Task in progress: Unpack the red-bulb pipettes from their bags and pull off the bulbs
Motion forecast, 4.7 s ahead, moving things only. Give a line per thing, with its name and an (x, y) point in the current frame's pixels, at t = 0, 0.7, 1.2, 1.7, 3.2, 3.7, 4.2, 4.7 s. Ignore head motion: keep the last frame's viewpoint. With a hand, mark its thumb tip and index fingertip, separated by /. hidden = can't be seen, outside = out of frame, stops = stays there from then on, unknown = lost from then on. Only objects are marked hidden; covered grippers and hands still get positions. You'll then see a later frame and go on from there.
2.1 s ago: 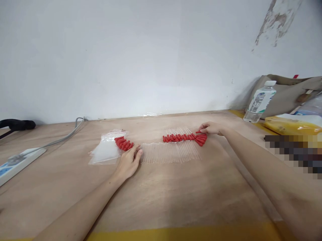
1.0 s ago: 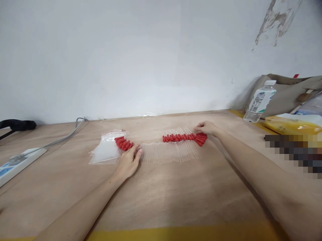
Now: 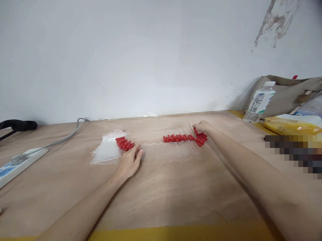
clear glass pipette: (192, 125) (169, 166) (169, 170) (168, 173) (138, 152) (138, 152) hidden hidden
red rubber bulb: (195, 131) (173, 166) (176, 169) (177, 172) (211, 131) hidden hidden hidden
clear glass pipette: hidden hidden hidden hidden hidden hidden (189, 131) (186, 118)
red rubber bulb: hidden hidden hidden hidden hidden hidden (191, 137) (189, 127)
left hand: (142, 150)/(141, 146) (168, 169)/(173, 163) (166, 173)/(171, 171) (164, 175)/(170, 174) (142, 152)/(140, 150) (140, 151)/(139, 148) (135, 151)/(138, 143) (139, 152)/(141, 144)
right hand: (191, 125)/(193, 129) (177, 167)/(173, 165) (176, 169)/(177, 169) (178, 171)/(177, 171) (206, 132)/(207, 132) (211, 130)/(210, 130) (190, 131)/(194, 132) (187, 121)/(188, 125)

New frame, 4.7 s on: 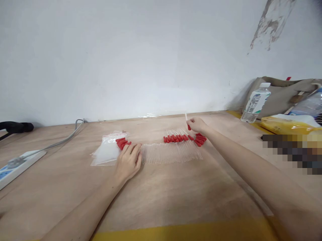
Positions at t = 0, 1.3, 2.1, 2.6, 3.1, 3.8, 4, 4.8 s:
clear glass pipette: (187, 118) (169, 171) (138, 147) (140, 149) (140, 154) hidden hidden hidden
red rubber bulb: (189, 127) (177, 170) (210, 123) (202, 131) (204, 129) hidden hidden hidden
clear glass pipette: hidden (186, 131) (186, 131) (186, 131) (186, 131) (190, 112) (179, 136) (169, 171)
red rubber bulb: hidden (193, 136) (193, 136) (193, 136) (193, 136) (195, 119) (188, 138) (174, 171)
left hand: (141, 152)/(143, 145) (165, 173)/(169, 172) (137, 150)/(138, 147) (142, 153)/(142, 151) (141, 152)/(141, 149) (141, 153)/(143, 149) (143, 153)/(144, 142) (166, 174)/(171, 172)
right hand: (187, 122)/(188, 125) (179, 171)/(178, 170) (206, 124)/(208, 124) (202, 132)/(203, 130) (202, 129)/(202, 130) (192, 118)/(191, 120) (184, 140)/(180, 136) (174, 174)/(171, 171)

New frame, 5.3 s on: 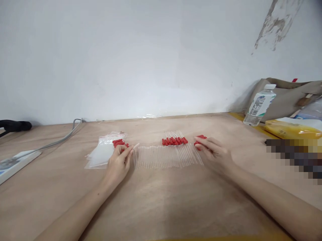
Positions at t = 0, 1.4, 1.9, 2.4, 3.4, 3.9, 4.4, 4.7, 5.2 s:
clear glass pipette: hidden hidden hidden (183, 121) (169, 177) (167, 179) (165, 182) (137, 152) (133, 150)
red rubber bulb: hidden hidden hidden (187, 130) (180, 157) (173, 180) (174, 182) (196, 156) (219, 128)
left hand: (131, 153)/(135, 147) (140, 165)/(144, 155) (141, 164)/(145, 156) (142, 165)/(147, 157) (167, 182)/(171, 176) (164, 182)/(168, 181) (161, 184)/(166, 182) (137, 158)/(141, 154) (133, 153)/(134, 153)
right hand: (200, 145)/(196, 140) (213, 134)/(213, 135) unknown

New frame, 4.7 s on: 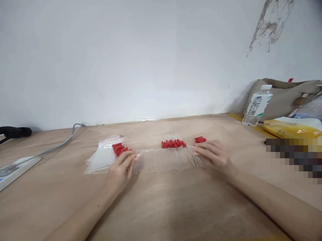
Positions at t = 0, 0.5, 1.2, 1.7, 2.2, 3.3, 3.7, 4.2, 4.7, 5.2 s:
red rubber bulb: (196, 158) (218, 130) (201, 138) hidden hidden hidden hidden hidden hidden hidden
clear glass pipette: hidden hidden hidden hidden (179, 137) (162, 172) (165, 174) (164, 180) (135, 151) (136, 157)
red rubber bulb: hidden hidden hidden hidden (182, 143) (171, 170) (172, 174) (172, 179) (198, 139) (204, 135)
left hand: (136, 162)/(140, 157) (132, 157)/(134, 157) (142, 172)/(146, 157) (141, 171)/(145, 157) (139, 172)/(144, 158) (160, 174)/(164, 168) (164, 179)/(167, 175) (160, 182)/(165, 180) (133, 157)/(137, 154) (136, 157)/(137, 156)
right hand: (198, 155)/(194, 151) (216, 131)/(218, 130) (204, 138)/(206, 132) (208, 136)/(208, 134) (185, 140)/(185, 142) (179, 171)/(175, 172) (170, 175)/(169, 174) (173, 180)/(169, 177) (201, 142)/(198, 140) (207, 135)/(212, 130)

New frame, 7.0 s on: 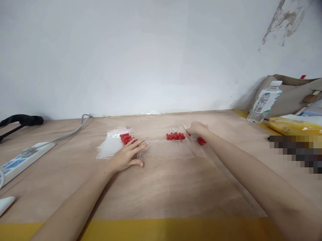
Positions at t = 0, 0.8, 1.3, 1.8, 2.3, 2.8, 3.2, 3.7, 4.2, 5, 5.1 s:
clear glass pipette: (185, 127) (175, 163) (172, 166) (146, 140) (144, 145) (143, 151) hidden hidden hidden hidden hidden
red rubber bulb: (189, 133) (182, 164) (180, 167) (206, 130) (218, 126) (204, 130) (206, 131) hidden hidden hidden hidden
clear glass pipette: hidden hidden hidden hidden hidden hidden hidden (180, 131) (177, 124) (172, 159) (172, 161)
red rubber bulb: hidden hidden hidden hidden hidden hidden hidden (184, 135) (183, 130) (180, 159) (178, 161)
left hand: (143, 162)/(148, 144) (172, 166)/(175, 162) (168, 169)/(173, 168) (142, 145)/(146, 140) (145, 148)/(148, 147) (151, 153)/(150, 149) (149, 150)/(150, 146) (151, 161)/(154, 146) (148, 153)/(151, 141) (169, 162)/(171, 158) (170, 163)/(172, 158)
right hand: (188, 131)/(191, 133) (179, 167)/(176, 162) (181, 168)/(176, 165) (204, 137)/(203, 132) (220, 129)/(219, 127) (207, 131)/(211, 127) (214, 128)/(215, 127) (183, 133)/(184, 137) (186, 132)/(185, 134) (179, 164)/(176, 156) (178, 163)/(174, 159)

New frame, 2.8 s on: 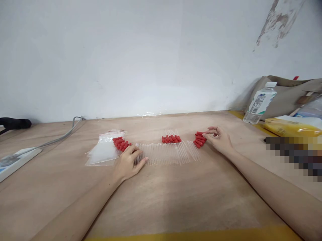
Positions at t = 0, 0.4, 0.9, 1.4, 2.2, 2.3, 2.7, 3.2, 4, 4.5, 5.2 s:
clear glass pipette: hidden hidden (176, 133) (173, 127) (166, 165) (167, 167) (167, 169) (166, 171) (140, 148) (139, 155) hidden
red rubber bulb: hidden hidden (180, 138) (179, 133) (175, 164) (174, 167) (174, 168) (174, 171) (211, 130) (203, 134) (202, 134)
left hand: (145, 158)/(144, 153) (143, 155)/(145, 151) (145, 166)/(148, 150) (142, 158)/(145, 145) (163, 168)/(165, 163) (164, 170)/(166, 164) (167, 173)/(168, 168) (161, 173)/(164, 171) (140, 151)/(143, 151) (147, 156)/(147, 154) (146, 157)/(148, 150)
right hand: (204, 134)/(208, 129) (211, 131)/(211, 129) (179, 136)/(180, 140) (182, 135)/(181, 137) (175, 170)/(171, 162) (173, 169)/(169, 164) (172, 173)/(170, 169) (177, 172)/(171, 169) (212, 132)/(211, 130) (205, 135)/(206, 132) (205, 137)/(205, 137)

